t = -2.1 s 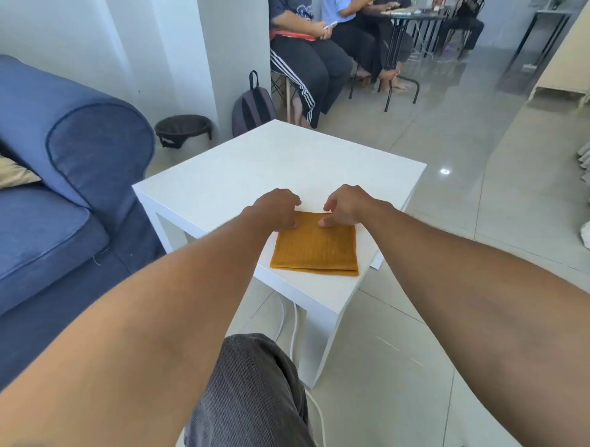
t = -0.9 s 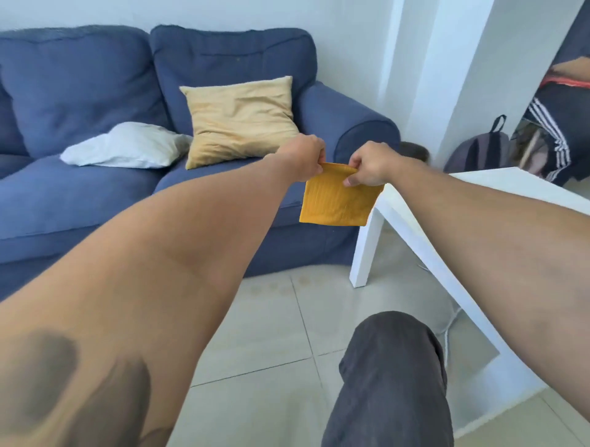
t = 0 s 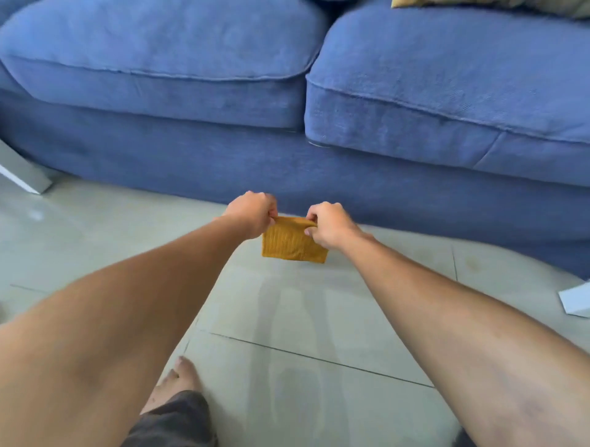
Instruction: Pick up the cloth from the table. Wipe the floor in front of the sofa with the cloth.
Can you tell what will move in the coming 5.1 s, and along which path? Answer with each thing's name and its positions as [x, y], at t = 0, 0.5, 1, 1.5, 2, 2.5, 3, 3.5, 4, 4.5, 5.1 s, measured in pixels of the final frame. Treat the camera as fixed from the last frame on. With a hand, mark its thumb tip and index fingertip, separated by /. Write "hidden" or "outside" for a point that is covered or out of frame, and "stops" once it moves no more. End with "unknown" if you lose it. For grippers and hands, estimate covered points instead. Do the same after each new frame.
folded mustard yellow cloth: [295, 240] [297, 256] [290, 235] [279, 276] [357, 282] [327, 249] [357, 268] [283, 240] [288, 280] [356, 306] [246, 277]
left hand: [268, 216]/[272, 215] [276, 262]/[275, 245] [310, 238]/[303, 217] [299, 282]/[290, 256] [380, 293]/[369, 265] [347, 257]/[336, 234] [379, 275]/[368, 250] [304, 247]/[293, 225] [315, 284]/[301, 260] [382, 320]/[369, 289] [267, 284]/[256, 259]
right hand: [305, 230]/[305, 226] [312, 282]/[316, 273] [342, 310]/[346, 291] [350, 307]/[353, 289] [416, 315]/[428, 302] [415, 315]/[428, 302] [415, 317]/[429, 302] [416, 317]/[429, 302] [414, 316]/[428, 302] [426, 320]/[429, 302] [425, 319]/[428, 302]

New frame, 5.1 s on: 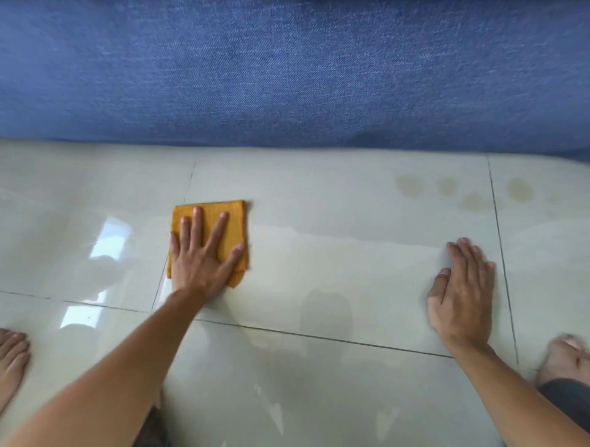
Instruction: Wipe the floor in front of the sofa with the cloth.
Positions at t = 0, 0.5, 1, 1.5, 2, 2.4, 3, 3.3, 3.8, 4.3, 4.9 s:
folded mustard yellow cloth: [208, 241] [298, 181] [339, 279] [195, 268] [267, 180] [358, 238] [383, 260] [472, 277] [414, 200] [475, 224] [451, 282]
left hand: [238, 247]/[221, 216] [334, 190]/[317, 162] [372, 299]/[357, 256] [227, 269]/[208, 236] [296, 181]/[278, 155] [393, 253]/[374, 216] [341, 220]/[322, 193] [352, 225]/[335, 195] [351, 225]/[334, 195] [331, 226]/[311, 196] [331, 226]/[310, 198]
right hand: [453, 273]/[457, 248] [452, 273]/[457, 248] [453, 273]/[458, 249] [453, 272]/[458, 249] [451, 273]/[456, 247] [452, 265]/[453, 247] [360, 252]/[381, 224] [447, 262]/[475, 240] [388, 194]/[401, 170] [443, 208]/[461, 187] [424, 269]/[436, 241]

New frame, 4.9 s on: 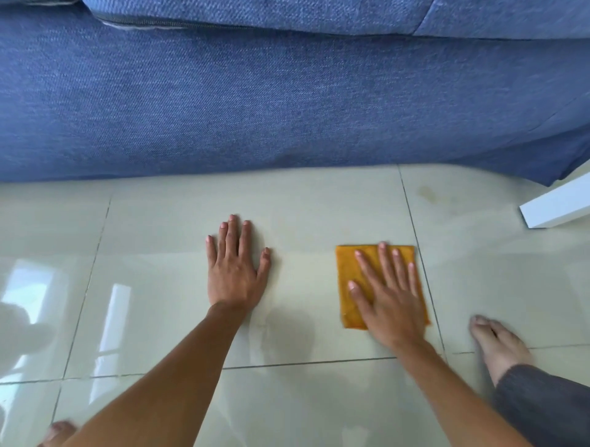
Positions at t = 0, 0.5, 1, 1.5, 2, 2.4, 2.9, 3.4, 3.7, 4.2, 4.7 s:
folded mustard yellow cloth: [381, 286] [322, 268] [400, 251] [287, 278] [313, 223] [265, 273] [231, 261] [359, 300] [481, 298] [434, 206] [482, 222]
left hand: [265, 249]/[242, 222] [266, 249]/[244, 222] [259, 261]/[238, 235] [219, 262]/[200, 238] [219, 260]/[199, 237] [186, 264]/[169, 241] [174, 262]/[168, 240] [290, 252]/[267, 225] [367, 250]/[339, 220] stops
right hand: [356, 277]/[365, 249] [296, 267]/[304, 237] [369, 238]/[382, 216] [260, 284]/[267, 251] [278, 221]/[289, 196] [249, 282]/[243, 249] [202, 271]/[203, 240] [339, 302]/[343, 268] [454, 287]/[467, 261] [408, 200]/[419, 180] [458, 209]/[471, 191]

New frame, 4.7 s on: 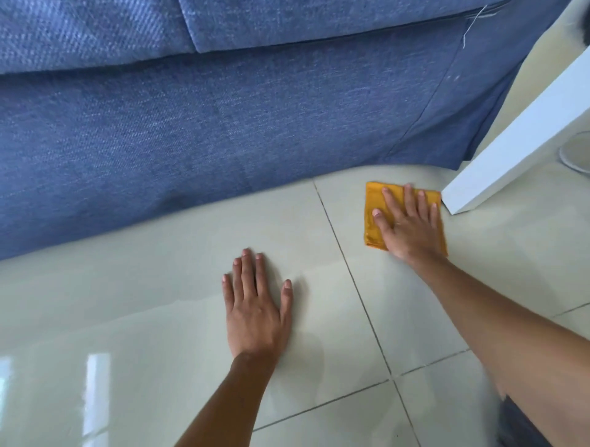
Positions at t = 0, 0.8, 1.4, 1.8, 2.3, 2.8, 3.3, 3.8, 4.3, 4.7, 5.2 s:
folded mustard yellow cloth: [405, 219] [371, 210] [398, 202] [419, 276] [279, 348] [211, 366] [178, 384] [23, 420] [90, 298] [104, 421] [157, 277]
left hand: [284, 282]/[256, 256] [284, 284]/[256, 256] [287, 283]/[255, 256] [280, 289]/[247, 259] [119, 377]/[92, 346] [240, 338]/[210, 311] [216, 357]/[189, 322] [79, 377]/[50, 344] [138, 276]/[118, 250] [150, 386]/[125, 348] [189, 255]/[166, 232]
right hand: [377, 211]/[389, 189] [344, 204]/[355, 181] [371, 198]/[380, 176] [389, 277]/[395, 245] [236, 355]/[246, 311] [287, 305]/[284, 281] [287, 308]/[287, 284] stops

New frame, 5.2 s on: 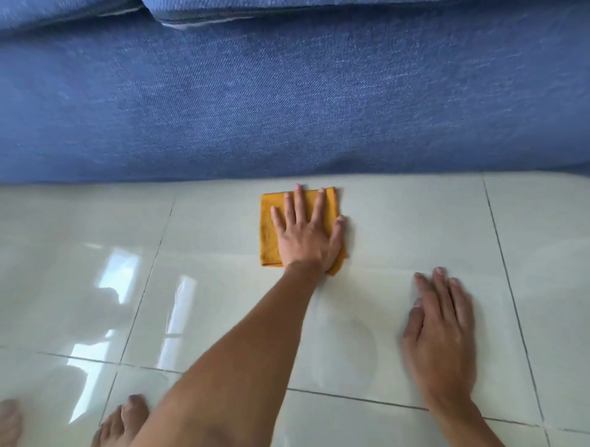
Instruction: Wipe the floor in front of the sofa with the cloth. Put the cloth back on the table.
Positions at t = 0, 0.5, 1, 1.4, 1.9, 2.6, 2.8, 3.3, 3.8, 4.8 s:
folded mustard yellow cloth: [302, 229] [392, 328] [460, 345] outside [465, 319] [479, 402] [489, 408] outside hidden hidden
left hand: [337, 218]/[318, 191] [402, 292]/[382, 257] [358, 283]/[337, 246] [370, 282]/[346, 246] [372, 283]/[348, 246] [438, 331]/[438, 313] [442, 328]/[445, 320] outside unknown
right hand: [427, 303]/[426, 277] [481, 295]/[478, 261] [422, 323]/[444, 286] [589, 264]/outside [428, 307]/[447, 270] [484, 352]/[482, 325] [509, 359]/[500, 340] outside unknown

